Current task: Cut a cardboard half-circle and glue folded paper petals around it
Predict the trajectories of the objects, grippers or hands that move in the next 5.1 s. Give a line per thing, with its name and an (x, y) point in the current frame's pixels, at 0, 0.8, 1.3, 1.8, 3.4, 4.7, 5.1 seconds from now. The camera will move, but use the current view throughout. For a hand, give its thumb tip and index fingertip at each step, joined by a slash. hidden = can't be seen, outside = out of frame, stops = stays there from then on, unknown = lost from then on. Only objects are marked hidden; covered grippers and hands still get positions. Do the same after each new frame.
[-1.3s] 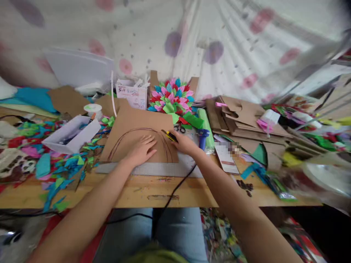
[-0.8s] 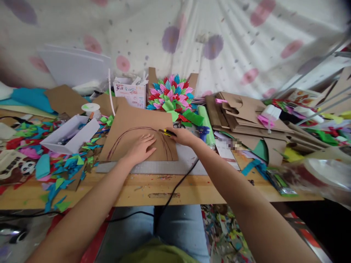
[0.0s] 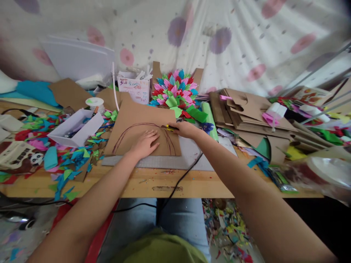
yellow and black utility knife: (172, 129) (173, 129) (173, 130) (172, 130) (170, 137) stops
left hand: (158, 143)/(159, 135) (159, 143)/(159, 136) (158, 143)/(159, 136) (158, 143)/(159, 136) (158, 142)/(158, 135) (164, 152)/(159, 133) (164, 152)/(159, 133)
right hand: (174, 132)/(168, 124) (175, 132)/(169, 125) (175, 133)/(170, 126) (175, 134)/(170, 127) (174, 141)/(171, 136) (174, 137)/(173, 134) (174, 141)/(173, 136)

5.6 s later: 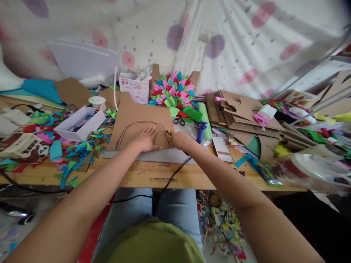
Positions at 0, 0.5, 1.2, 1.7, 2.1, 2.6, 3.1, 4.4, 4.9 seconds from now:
yellow and black utility knife: (170, 135) (172, 137) (174, 140) (176, 141) (176, 137) (175, 134) (173, 136) (177, 143) (179, 148)
left hand: (162, 148)/(157, 131) (163, 149)/(158, 131) (163, 148)/(156, 130) (162, 147)/(156, 130) (163, 146)/(156, 127) (162, 141)/(156, 131) stops
right hand: (173, 139)/(172, 135) (176, 140)/(174, 137) (178, 145)/(176, 141) (177, 142)/(175, 140) (177, 140)/(174, 137) (176, 137)/(172, 134) (176, 138)/(173, 134) (181, 146)/(178, 143) (181, 149)/(180, 147)

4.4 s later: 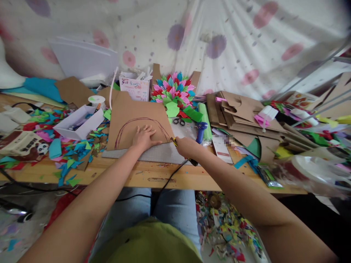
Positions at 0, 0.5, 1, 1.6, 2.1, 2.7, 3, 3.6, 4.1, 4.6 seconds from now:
yellow and black utility knife: (176, 143) (177, 148) (180, 150) (164, 122) (164, 123) (162, 123) (164, 125) (167, 129) (171, 133) (172, 136)
right hand: (180, 146)/(178, 144) (180, 150)/(179, 147) (183, 151)/(181, 150) (168, 127)/(165, 119) (167, 127)/(164, 121) (166, 125)/(164, 124) (168, 128)/(166, 127) (170, 132)/(169, 130) (172, 135)/(172, 134) (174, 138)/(173, 136)

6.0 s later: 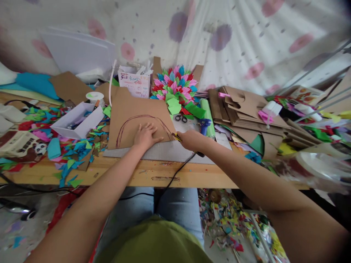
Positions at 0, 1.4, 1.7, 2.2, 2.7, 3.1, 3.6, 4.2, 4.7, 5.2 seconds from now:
brown cardboard sheet with drawn arcs: (141, 121) (141, 122) (141, 120) (155, 106) (147, 92) (143, 79) (153, 108) (143, 120) (152, 127) (151, 130)
yellow and black utility knife: (179, 139) (188, 135) (189, 141) (189, 141) (189, 141) (189, 141) (186, 137) (201, 138) (188, 123) (180, 129)
left hand: (163, 137)/(157, 129) (165, 142)/(167, 140) (164, 141)/(170, 140) (170, 148)/(173, 147) (151, 121)/(147, 122) (146, 127)/(139, 127) (143, 136)/(138, 134) (134, 138)/(133, 135) (137, 141)/(136, 139) (139, 142)/(132, 144)
right hand: (181, 141)/(178, 136) (182, 135)/(183, 126) (176, 125)/(176, 121) (190, 108)/(186, 107) (175, 118)/(179, 117) (170, 126)/(173, 123) (185, 143)/(190, 136) (200, 135)/(199, 138) (190, 125)/(188, 122) (178, 127)/(179, 125)

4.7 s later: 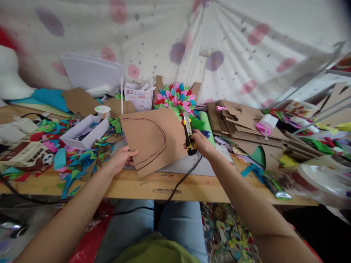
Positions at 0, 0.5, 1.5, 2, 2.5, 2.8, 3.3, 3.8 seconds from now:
yellow and black utility knife: (189, 136) (181, 141) (173, 132) (161, 128) (156, 125) stops
left hand: (140, 152)/(139, 150) (141, 153)/(135, 154) (152, 143)/(150, 135) stops
right hand: (190, 137)/(188, 134) (179, 138)/(180, 137) (175, 135)/(175, 133) (165, 135)/(164, 129) (161, 131)/(158, 123) stops

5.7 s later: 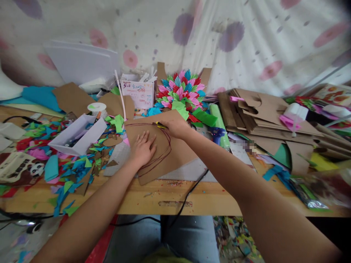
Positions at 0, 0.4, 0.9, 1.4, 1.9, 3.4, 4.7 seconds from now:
yellow and black utility knife: (163, 126) (164, 127) (166, 127) (168, 129) (170, 132) (170, 141) (176, 149)

